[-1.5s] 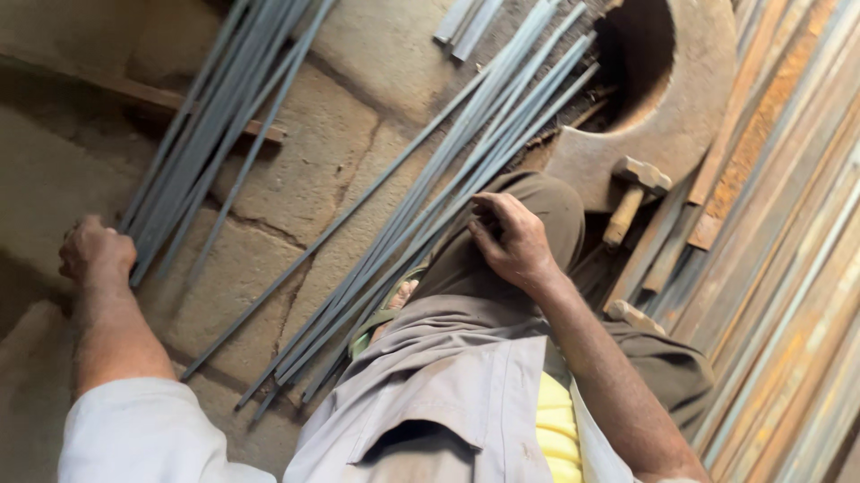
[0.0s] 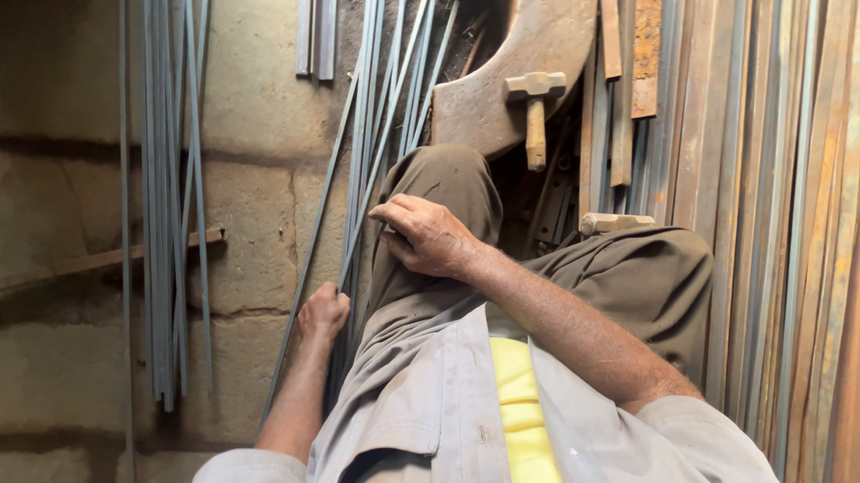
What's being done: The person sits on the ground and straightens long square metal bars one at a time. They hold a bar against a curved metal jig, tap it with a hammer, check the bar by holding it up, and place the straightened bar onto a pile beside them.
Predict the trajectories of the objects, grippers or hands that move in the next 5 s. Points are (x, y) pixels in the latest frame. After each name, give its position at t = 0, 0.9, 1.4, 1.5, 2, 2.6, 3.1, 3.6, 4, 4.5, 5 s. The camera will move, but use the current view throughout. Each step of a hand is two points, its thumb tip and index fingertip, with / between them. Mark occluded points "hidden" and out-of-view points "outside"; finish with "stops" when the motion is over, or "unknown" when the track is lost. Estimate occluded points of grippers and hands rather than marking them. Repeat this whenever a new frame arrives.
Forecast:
small sledge hammer with wooden handle: (535, 110) (535, 110) (533, 110) (531, 112) (535, 62) (483, 48) (526, 54) (493, 69) (491, 102) (511, 71) (511, 138)
long blue-grey square metal bar: (368, 196) (376, 175) (322, 260) (318, 258) (317, 257) (321, 258) (328, 253) (322, 256) (318, 258) (319, 258) (278, 204)
left hand: (342, 289)/(335, 291) (322, 277)/(335, 295) (263, 320)/(260, 330) (258, 317)/(257, 330) (257, 312)/(252, 319) (266, 319)/(264, 330) (265, 314)/(262, 342) (264, 311)/(264, 312) (263, 308)/(256, 316) (261, 311)/(258, 322) (245, 280)/(237, 298)
right hand: (384, 235)/(372, 215) (368, 158)/(370, 156) (511, 142)/(543, 122) (512, 135)/(540, 122) (528, 100)/(526, 114) (476, 96)/(491, 79) (515, 103)/(517, 109) (484, 109)/(501, 105) (486, 119)/(507, 113) (493, 107)/(513, 107) (507, 160)/(509, 178)

